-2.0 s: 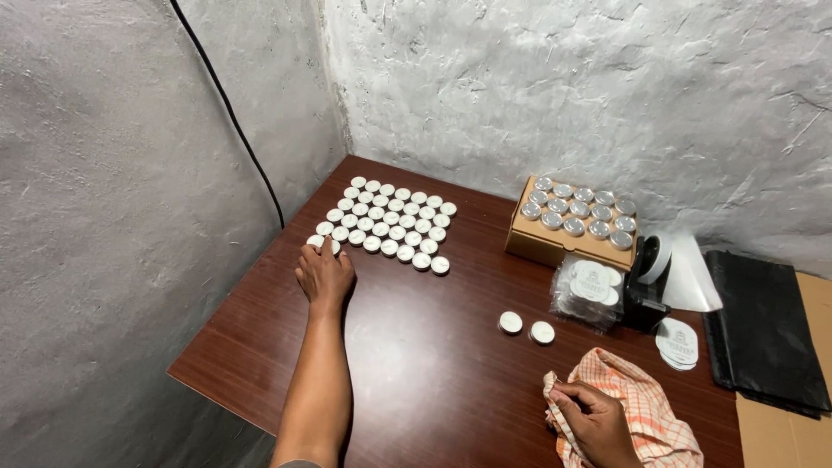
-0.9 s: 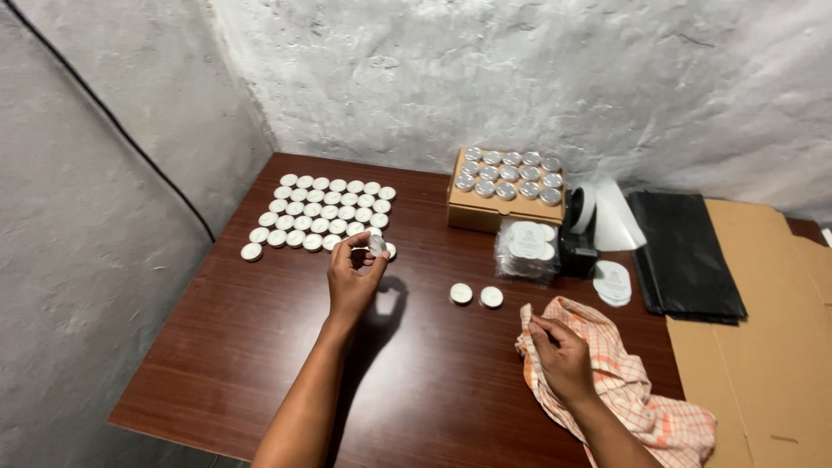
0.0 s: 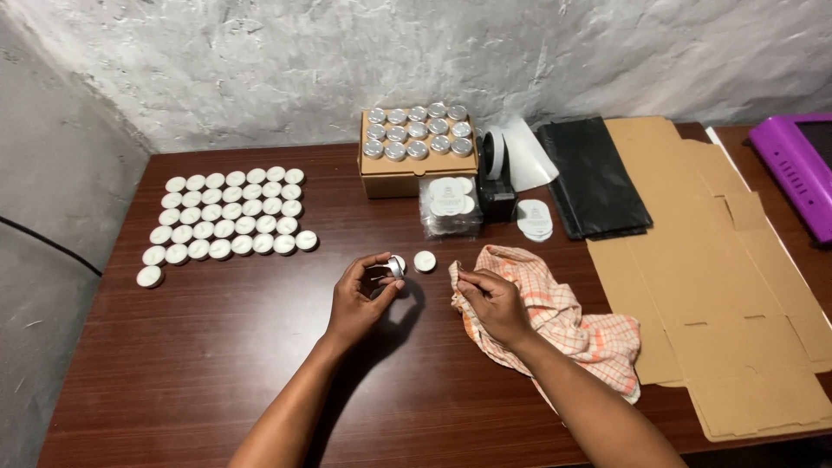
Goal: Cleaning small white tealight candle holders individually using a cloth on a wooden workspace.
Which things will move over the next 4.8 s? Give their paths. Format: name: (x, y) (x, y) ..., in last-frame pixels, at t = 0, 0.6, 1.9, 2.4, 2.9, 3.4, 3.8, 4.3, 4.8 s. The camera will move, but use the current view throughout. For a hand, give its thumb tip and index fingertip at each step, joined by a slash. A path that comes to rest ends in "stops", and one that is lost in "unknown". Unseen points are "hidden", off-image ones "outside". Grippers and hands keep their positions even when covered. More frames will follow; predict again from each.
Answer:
white tealight candle in metal cup: (397, 266) (428, 291) (431, 295) (429, 293) (429, 292) (433, 297) (429, 293) (437, 304) (433, 297)
left hand: (401, 284)/(388, 256) (434, 308)/(426, 278) (434, 312)/(430, 280) (432, 309)/(427, 279) (431, 309)/(426, 278) (435, 313)/(430, 281) (431, 309)/(425, 277) (438, 317)/(434, 285) (435, 313)/(428, 279)
right hand: (459, 284)/(455, 273) (444, 303)/(437, 291) (445, 304)/(436, 294) (442, 307)/(435, 300) (443, 308)/(436, 301) (446, 304)/(437, 296) (443, 308)/(436, 301) (450, 303)/(440, 295) (448, 302)/(438, 297)

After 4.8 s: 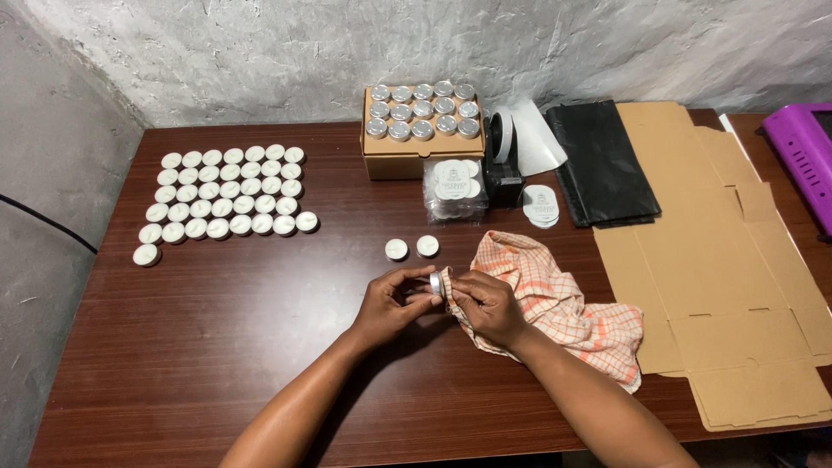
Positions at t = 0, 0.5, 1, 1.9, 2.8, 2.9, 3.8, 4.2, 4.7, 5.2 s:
white tealight candle in metal cup: (435, 283) (432, 277) (439, 295) (440, 292) (435, 283) (435, 283) (437, 290) (441, 298) (446, 303) (440, 297)
left hand: (437, 299)/(432, 265) (434, 293)/(427, 261) (441, 304)/(438, 270) (439, 304)/(438, 272) (439, 296)/(429, 271) (438, 296)/(429, 268) (437, 303)/(440, 270) (439, 314)/(433, 278) (441, 312)/(446, 286) (440, 308)/(441, 277)

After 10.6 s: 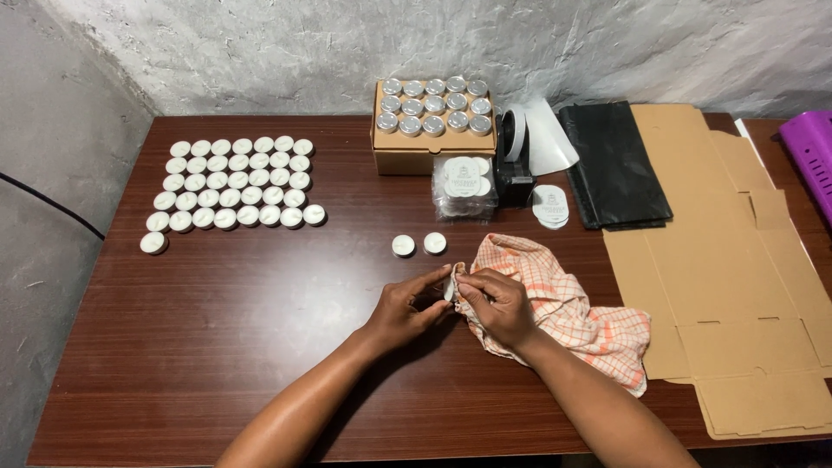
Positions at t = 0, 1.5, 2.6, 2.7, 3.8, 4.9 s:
white tealight candle in metal cup: (450, 290) (452, 291) (447, 291) (447, 292) (446, 286) (369, 241)
left hand: (449, 303)/(452, 266) (449, 303)/(447, 274) (445, 303)/(445, 269) (445, 304)/(445, 270) (447, 296)/(449, 271) (371, 256)/(363, 220)

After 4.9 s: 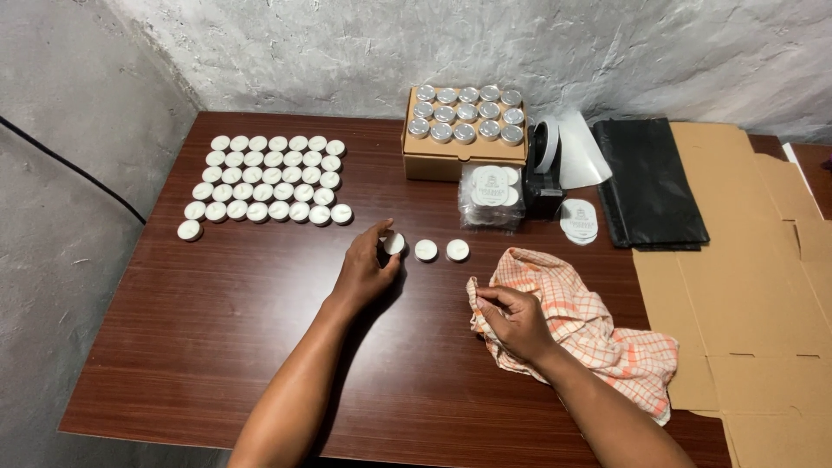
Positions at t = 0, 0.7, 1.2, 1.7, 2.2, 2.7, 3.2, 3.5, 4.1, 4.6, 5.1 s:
white tealight candle in metal cup: (190, 230) (190, 230) (190, 230) (190, 230) (190, 230) (192, 229) (199, 234) (232, 217) (332, 218) (402, 247) (449, 281)
orange and white checked cloth: (575, 325) (574, 327) (571, 330) (554, 312) (544, 300) (541, 297) (542, 297) (549, 304) (572, 324) stops
left hand: (395, 258)/(390, 221) (398, 260)/(394, 225) (387, 252)/(377, 224) (286, 222)/(272, 205) (201, 236)/(172, 224) (211, 232)/(167, 222) (212, 235)/(173, 221) (243, 221)/(212, 204) (337, 231)/(328, 208) (404, 259)/(400, 236) (450, 291)/(449, 266)

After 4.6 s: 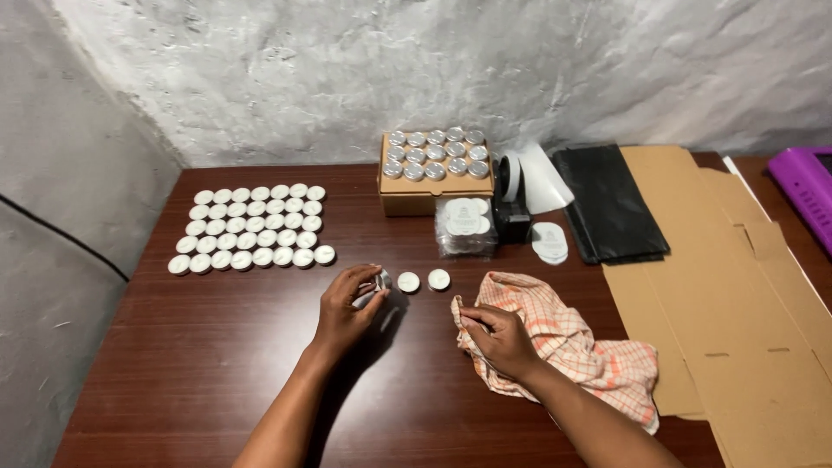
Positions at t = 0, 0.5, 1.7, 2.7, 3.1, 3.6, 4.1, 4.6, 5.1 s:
white tealight candle in metal cup: (383, 279) (430, 308) (442, 320) stops
left hand: (386, 291)/(380, 269) (432, 317)/(429, 293) (442, 329)/(438, 304) (443, 333)/(439, 308) stops

